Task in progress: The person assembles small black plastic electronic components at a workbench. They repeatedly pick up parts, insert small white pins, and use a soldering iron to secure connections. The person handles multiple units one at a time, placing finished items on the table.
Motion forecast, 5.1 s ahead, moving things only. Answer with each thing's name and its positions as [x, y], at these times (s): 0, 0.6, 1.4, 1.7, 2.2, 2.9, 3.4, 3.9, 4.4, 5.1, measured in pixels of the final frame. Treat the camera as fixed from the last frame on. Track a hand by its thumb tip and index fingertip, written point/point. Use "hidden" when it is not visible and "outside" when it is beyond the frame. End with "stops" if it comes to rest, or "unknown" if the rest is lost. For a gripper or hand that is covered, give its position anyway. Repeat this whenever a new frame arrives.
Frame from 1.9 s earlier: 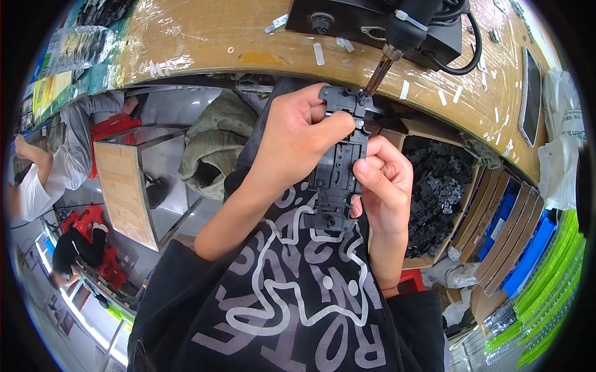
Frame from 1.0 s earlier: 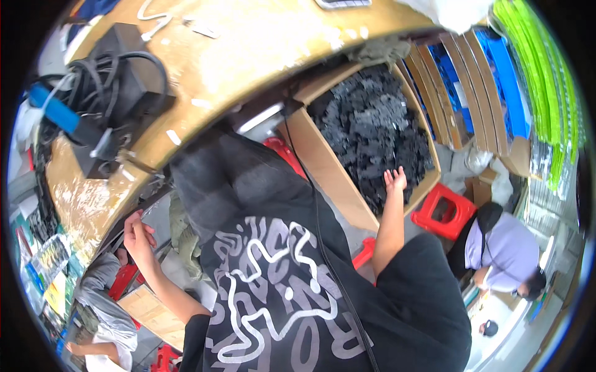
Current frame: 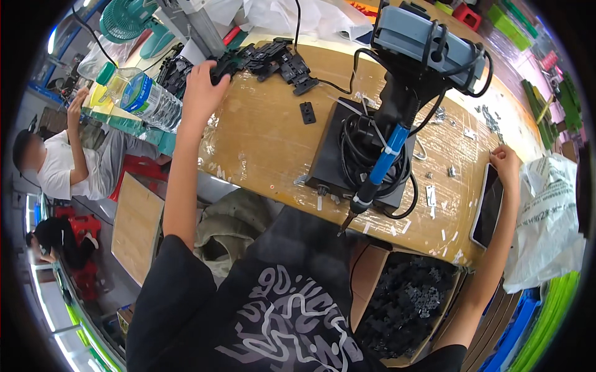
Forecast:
black plastic chassis plate: [223, 68] [224, 55] [289, 236] [310, 258] [304, 258] [314, 258] [313, 264] [312, 278] [312, 282] [311, 284]
small silver metal switch piece: hidden hidden hidden hidden hidden [385, 269] [373, 276] [369, 278] [365, 282] [362, 283]
left hand: [226, 74]/[213, 62] [227, 48]/[217, 45] [276, 228]/[281, 221] [301, 266]/[303, 246] [301, 264]/[316, 247] [308, 267]/[317, 245] [312, 276]/[300, 256] [315, 292]/[300, 276] [315, 294]/[297, 277] [311, 297]/[293, 280]
right hand: [492, 155]/[495, 156] [493, 359]/[485, 352] outside outside outside [390, 272]/[396, 263] [371, 283]/[381, 279] [365, 281]/[381, 277] [361, 286]/[374, 284] [361, 287]/[373, 283]

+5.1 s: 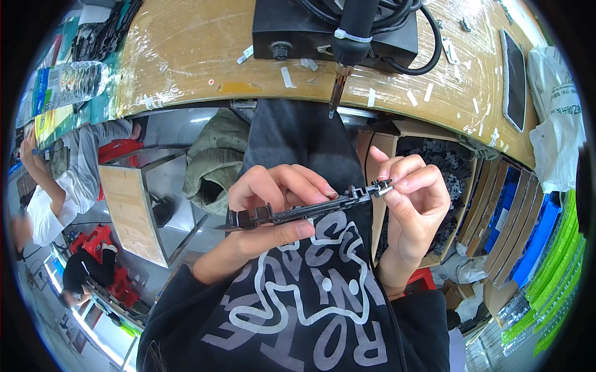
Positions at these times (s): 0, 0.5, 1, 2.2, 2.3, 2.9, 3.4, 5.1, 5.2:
black plastic chassis plate: [305, 210] [307, 209] [307, 214] [292, 251] [292, 254] [273, 216] [324, 266] [329, 257] [330, 255]
small silver metal switch piece: [385, 189] [387, 189] [388, 193] [375, 228] [376, 231] [390, 215] [368, 225] [362, 204] [363, 205]
left hand: [312, 229]/[277, 211] [313, 227]/[278, 210] [314, 231]/[279, 216] [316, 255]/[292, 241] [317, 255]/[291, 242] [266, 214]/[286, 207] [353, 235]/[364, 222] [357, 220]/[359, 214] [356, 215]/[354, 210]
right hand: [384, 196]/[401, 187] [385, 197]/[402, 189] [386, 200]/[403, 191] [387, 234]/[389, 223] [387, 235]/[388, 225] [377, 226]/[414, 215] [359, 233]/[391, 246] [361, 243]/[389, 204] [346, 219]/[376, 210]

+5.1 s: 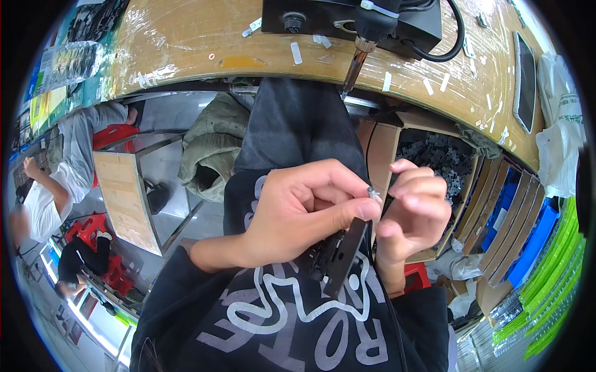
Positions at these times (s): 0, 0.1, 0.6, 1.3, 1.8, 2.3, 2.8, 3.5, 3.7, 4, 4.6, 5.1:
black plastic chassis plate: [335, 251] [337, 250] [343, 252] [301, 215] [310, 155] [311, 164] [305, 175] [302, 186] [299, 191] [290, 221] [281, 202] [279, 228]
small silver metal switch piece: [373, 194] [374, 195] [374, 195] [393, 176] [406, 195] [397, 190] [395, 192] [389, 196] [387, 197] [388, 201] [366, 201] [371, 223]
left hand: [368, 212]/[369, 205] [367, 206]/[364, 201] [366, 202]/[365, 195] [281, 163]/[347, 168] [258, 169]/[266, 125] [246, 174]/[251, 141] [245, 189]/[234, 156] [243, 195]/[237, 174] [227, 212]/[248, 164] [233, 290]/[327, 172] [350, 213]/[337, 187] [356, 234]/[336, 211]
right hand: [370, 237]/[402, 196] [353, 210]/[388, 202] [360, 202]/[386, 207] [394, 188]/[405, 180] [402, 209]/[415, 197] [393, 198]/[409, 192] [391, 198]/[410, 192] [389, 204]/[404, 193] [385, 206]/[401, 195] [383, 207]/[400, 198] [360, 202]/[383, 196] [357, 226]/[382, 214]

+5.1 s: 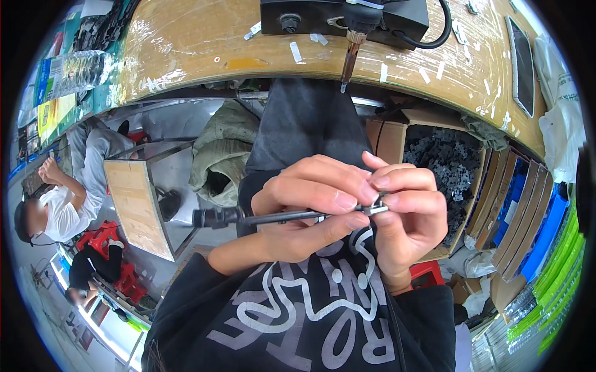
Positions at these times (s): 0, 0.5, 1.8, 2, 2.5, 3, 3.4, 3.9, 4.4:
black plastic chassis plate: [287, 217] [286, 212] [289, 210] [288, 198] stops
small silver metal switch piece: [377, 209] [379, 199] [383, 182] [410, 187] [376, 190] [375, 189] [374, 190] [374, 187] [370, 187]
left hand: [362, 222]/[340, 195] [363, 227]/[347, 180] [360, 221]/[342, 179] [356, 218]/[336, 169] [359, 217]/[345, 171] [362, 222]/[344, 174] [361, 223]/[345, 172] [358, 218]/[342, 173] [355, 212]/[339, 175]
right hand: [364, 214]/[387, 199] [372, 206]/[394, 194] [385, 183]/[396, 179] [409, 190]/[420, 184] [375, 196]/[392, 189] [377, 193]/[392, 188] [378, 193]/[392, 188] [377, 192]/[389, 189] [377, 193]/[386, 187]

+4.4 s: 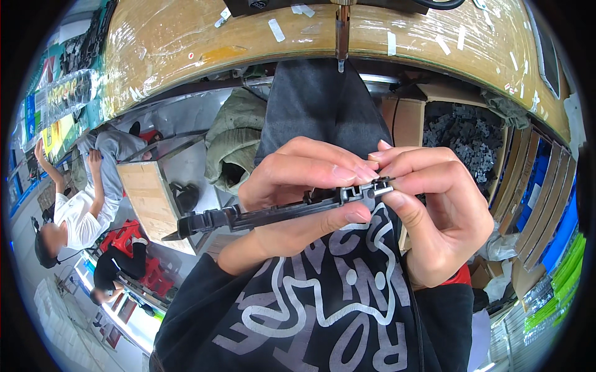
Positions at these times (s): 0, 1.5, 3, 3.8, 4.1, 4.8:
black plastic chassis plate: [281, 211] [284, 218] [133, 359] hidden [111, 248] [252, 203]
small silver metal switch piece: [383, 188] [386, 190] [547, 71] hidden hidden hidden
left hand: [365, 217]/[340, 180] [368, 212]/[343, 182] outside unknown
right hand: [391, 195]/[402, 187] [394, 193]/[404, 185] [550, 85]/[554, 84] unknown

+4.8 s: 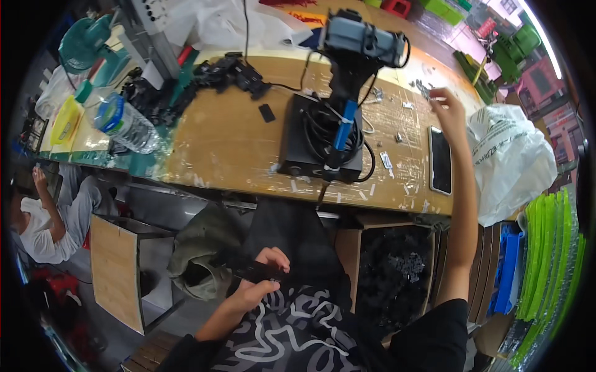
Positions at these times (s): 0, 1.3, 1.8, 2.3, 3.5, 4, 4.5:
black plastic chassis plate: [255, 272] [299, 267] [304, 270] [307, 275] [302, 273] stops
small silver metal switch piece: [399, 138] [386, 140] [376, 143] [388, 143] [378, 151] stops
left hand: [278, 286]/[283, 266] [325, 286]/[326, 264] [328, 286]/[332, 266] [327, 291]/[333, 273] [322, 288]/[328, 270] stops
right hand: [433, 102]/[432, 94] [392, 143]/[390, 137] [385, 144]/[386, 141] [399, 144]/[400, 141] [393, 152]/[388, 147] stops

